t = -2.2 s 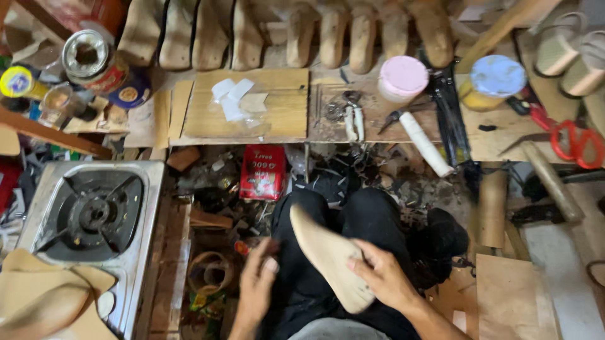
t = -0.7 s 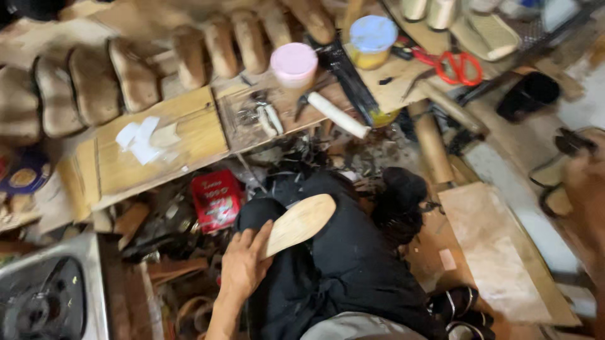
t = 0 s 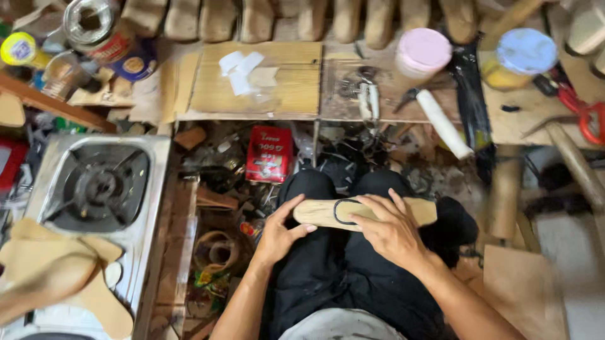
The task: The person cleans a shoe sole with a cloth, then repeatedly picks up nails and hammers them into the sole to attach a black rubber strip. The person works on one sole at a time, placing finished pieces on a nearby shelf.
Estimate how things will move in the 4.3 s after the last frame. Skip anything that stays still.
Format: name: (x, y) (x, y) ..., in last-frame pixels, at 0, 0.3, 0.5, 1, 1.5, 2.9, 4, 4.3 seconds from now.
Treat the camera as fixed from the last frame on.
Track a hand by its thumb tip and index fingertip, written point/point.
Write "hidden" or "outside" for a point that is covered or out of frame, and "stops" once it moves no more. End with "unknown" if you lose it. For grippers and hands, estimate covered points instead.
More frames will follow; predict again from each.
wooden shoe last: (345, 213) (349, 213) (347, 213) (348, 214) (334, 212) (352, 207) (354, 202) (355, 202)
tan insole with black edging: (388, 212) (355, 212) (351, 212) (351, 213) (336, 226) (351, 212) (356, 208) (357, 206)
left hand: (314, 230)/(304, 195) (314, 229)/(306, 196) (312, 228)/(305, 195) (315, 223)/(302, 195) (294, 230)/(288, 213) (321, 210)/(312, 195) (324, 205)/(312, 189) (325, 203)/(314, 187)
right hand: (362, 231)/(352, 216) (327, 227)/(323, 211) (323, 227)/(320, 210) (323, 225)/(324, 208) (380, 235)/(394, 208) (362, 234)/(364, 206) (343, 80)/(345, 77) (345, 71)/(346, 72)

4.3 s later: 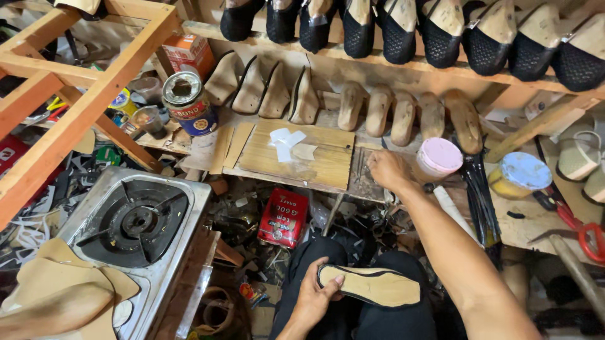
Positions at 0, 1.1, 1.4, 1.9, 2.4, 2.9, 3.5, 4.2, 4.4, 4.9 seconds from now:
tan insole with black edging: (370, 286) (371, 287) (370, 286) (370, 284) (370, 285) (370, 284) (383, 284) (381, 283) (380, 284) (386, 282)
right hand: (371, 162)/(370, 162) (379, 164)/(376, 159) (377, 172)/(377, 170) (376, 166)/(377, 167) (366, 176)/(368, 174) (376, 166)/(379, 168) (327, 266)/(331, 265) (323, 270)/(327, 267) (324, 270)/(326, 266) (320, 276)/(321, 268)

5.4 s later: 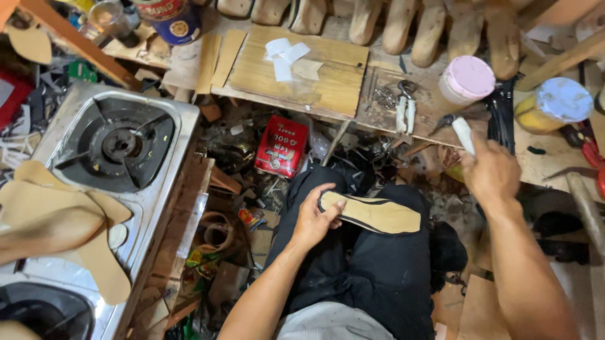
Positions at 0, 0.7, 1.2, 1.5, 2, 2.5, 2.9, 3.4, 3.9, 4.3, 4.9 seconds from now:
wooden shoe last: (371, 212) (369, 211) (370, 210) (367, 212) (386, 236) (374, 265) (370, 263) (341, 249) (342, 250) (345, 248) (346, 247)
tan insole with black edging: (372, 214) (373, 214) (374, 213) (367, 217) (390, 251) (373, 272) (370, 269) (342, 249) stops
hammer with white handle: (467, 138) (360, 221) (369, 229) (401, 295) (414, 311) stops
left hand: (343, 203)/(335, 186) (338, 204)/(333, 188) (339, 206)/(332, 187) (337, 208)/(332, 193) (349, 262)/(347, 237) (373, 262)/(372, 230) (367, 258)/(367, 231) (336, 215)/(337, 204) (335, 216)/(337, 204) (339, 211)/(341, 200) (340, 211)/(342, 200)
right hand: (459, 153)/(473, 133) (361, 235)/(362, 215) (366, 247)/(370, 225) (404, 320)/(406, 295) (419, 249)/(419, 232) (379, 267)/(384, 245) (374, 265)/(378, 248) outside/(592, 339) unknown

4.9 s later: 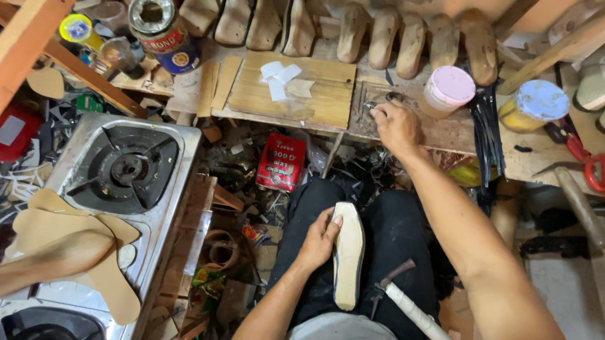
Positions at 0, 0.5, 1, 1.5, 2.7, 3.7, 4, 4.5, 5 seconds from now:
wooden shoe last: (348, 255) (354, 257) (370, 268) (366, 265) (368, 265) (373, 260) (373, 244) (366, 250) (332, 142)
tan insole with black edging: (348, 255) (356, 257) (373, 267) (369, 265) (371, 263) (376, 260) (374, 242) (356, 230) (338, 134)
hammer with white handle: (411, 310) (411, 310) (411, 310) (411, 310) (436, 287) (442, 159) (443, 133) (451, 152) (451, 152)
left hand: (340, 220)/(341, 209) (351, 223)/(350, 209) (383, 238)/(385, 225) (377, 241)/(380, 234) (383, 249)/(378, 230) (379, 273)/(361, 227) (367, 286)/(353, 234) (350, 278)/(349, 241) (336, 192)/(307, 147)
right hand: (373, 111)/(376, 111) (381, 148)/(384, 153) (389, 232)/(388, 235) (378, 235)/(384, 236) (420, 280)/(419, 270) (440, 177)/(448, 154) (428, 156)/(437, 138) (383, 224)/(390, 205) (389, 217)/(395, 202)

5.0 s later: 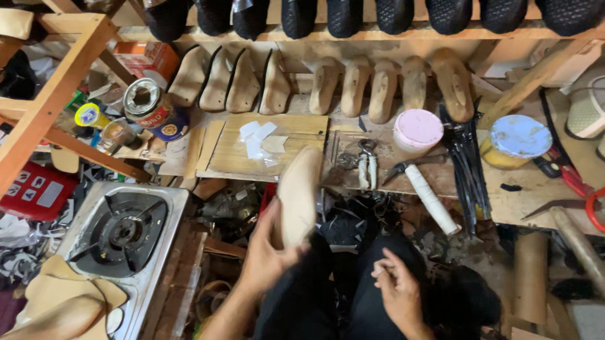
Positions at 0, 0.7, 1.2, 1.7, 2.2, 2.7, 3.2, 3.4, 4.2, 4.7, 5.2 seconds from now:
wooden shoe last: (299, 198) (296, 83) (301, 94) stops
tan insole with black edging: (312, 187) (283, 74) (291, 85) stops
wooden shoe last: (324, 85) (324, 85) (331, 79) (333, 86) (338, 256) (348, 283) (352, 283) (354, 283) (354, 283) (353, 283) (358, 292)
left hand: (306, 249)/(278, 204) (308, 102)/(289, 79) (342, 97)/(323, 93) (329, 94)/(322, 85) (299, 246)/(312, 236) (321, 309)/(321, 272) (324, 298)/(325, 267) (325, 298)/(328, 267) (325, 298)/(326, 269) (326, 298)/(327, 270) (326, 302)/(332, 268)
right hand: (378, 267)/(384, 249) (376, 272)/(376, 267) (371, 275)/(369, 267) (365, 265)/(366, 260) (402, 271)/(402, 262) outside outside outside outside outside outside

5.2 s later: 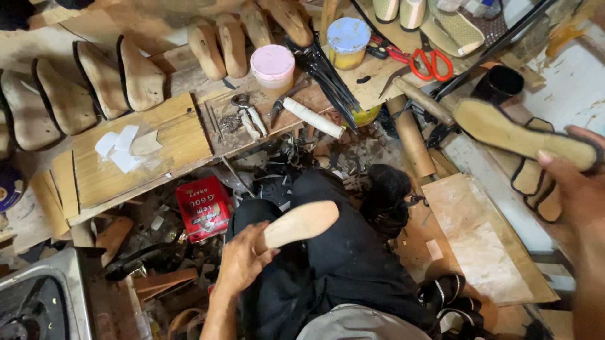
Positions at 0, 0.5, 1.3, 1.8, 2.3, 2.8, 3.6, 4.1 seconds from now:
wooden shoe last: (296, 225) (287, 226) (279, 224) (276, 226) (277, 228) (266, 225) (273, 238) (276, 222)
tan insole with black edging: (525, 135) (341, 186) (282, 220) (269, 227) (262, 231) (260, 235) (274, 242) (267, 220)
left hand: (276, 251)/(266, 221) (270, 246)/(248, 221) (262, 247)/(245, 223) (257, 251)/(240, 224) (251, 250)/(229, 229) (237, 259)/(233, 248) (233, 272)/(229, 256) (249, 234)/(243, 228)
right hand: (533, 161)/(555, 136) (348, 206)/(329, 179) (277, 234)/(270, 219) (262, 245)/(254, 230) (260, 247)/(252, 233) (312, 218)/(309, 195) (319, 225)/(317, 212) (290, 235)/(286, 220)

